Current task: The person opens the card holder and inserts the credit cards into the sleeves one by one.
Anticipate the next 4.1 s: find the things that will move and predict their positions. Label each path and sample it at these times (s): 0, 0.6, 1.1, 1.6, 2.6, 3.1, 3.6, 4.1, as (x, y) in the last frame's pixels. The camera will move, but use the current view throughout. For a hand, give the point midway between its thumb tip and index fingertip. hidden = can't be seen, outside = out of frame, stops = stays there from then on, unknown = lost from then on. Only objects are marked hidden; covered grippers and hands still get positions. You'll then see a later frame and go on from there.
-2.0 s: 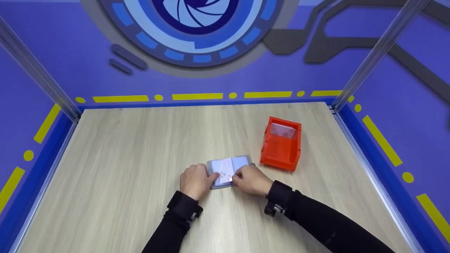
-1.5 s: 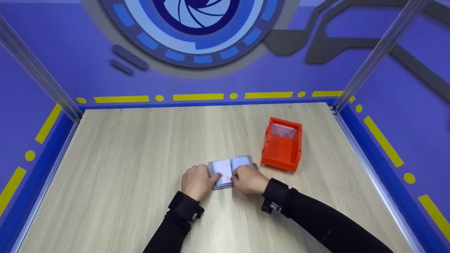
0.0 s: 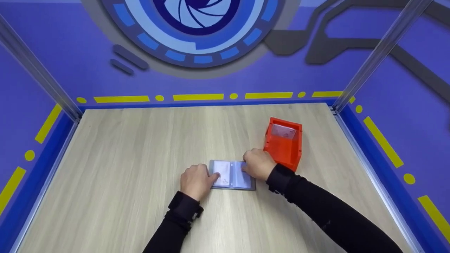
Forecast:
right hand: (247, 169) (247, 167) (247, 166) (241, 163) (227, 165) (228, 164) (240, 164) (279, 130)

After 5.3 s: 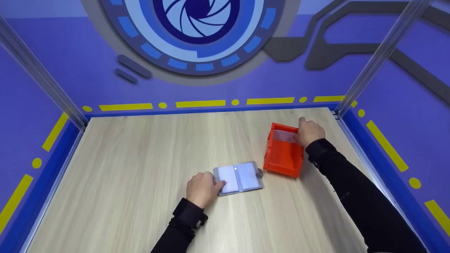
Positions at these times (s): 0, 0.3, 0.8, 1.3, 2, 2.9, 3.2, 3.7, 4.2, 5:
pale pink credit card: (285, 137) (287, 134) (290, 129) (271, 126) (247, 162) (244, 173) (240, 175) (235, 176) (231, 177) (231, 176)
right hand: (300, 133) (302, 132) (302, 136) (282, 138) (258, 172) (257, 183) (253, 185) (249, 186) (245, 186) (245, 186)

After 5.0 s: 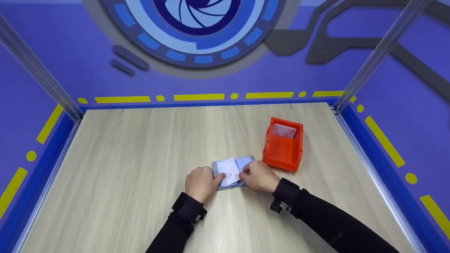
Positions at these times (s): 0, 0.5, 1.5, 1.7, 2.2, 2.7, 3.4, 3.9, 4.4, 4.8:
left hand: (221, 181) (221, 180) (221, 180) (221, 181) (221, 181) (221, 181) (225, 181) (209, 171) (211, 170) (221, 173)
right hand: (243, 180) (240, 181) (248, 169) (256, 168) (259, 178) (264, 173) (253, 164) (231, 170) (231, 175) (234, 180)

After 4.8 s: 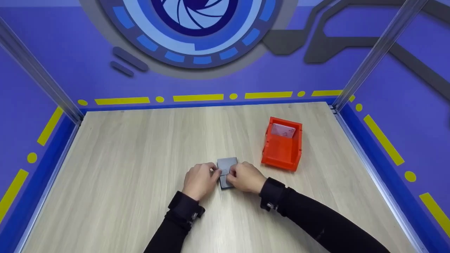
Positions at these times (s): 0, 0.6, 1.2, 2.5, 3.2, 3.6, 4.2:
left hand: (220, 173) (220, 177) (219, 176) (218, 170) (225, 174) (227, 167) (231, 176)
right hand: (234, 180) (235, 166) (235, 161) (230, 177) (246, 178) (245, 181) (248, 173)

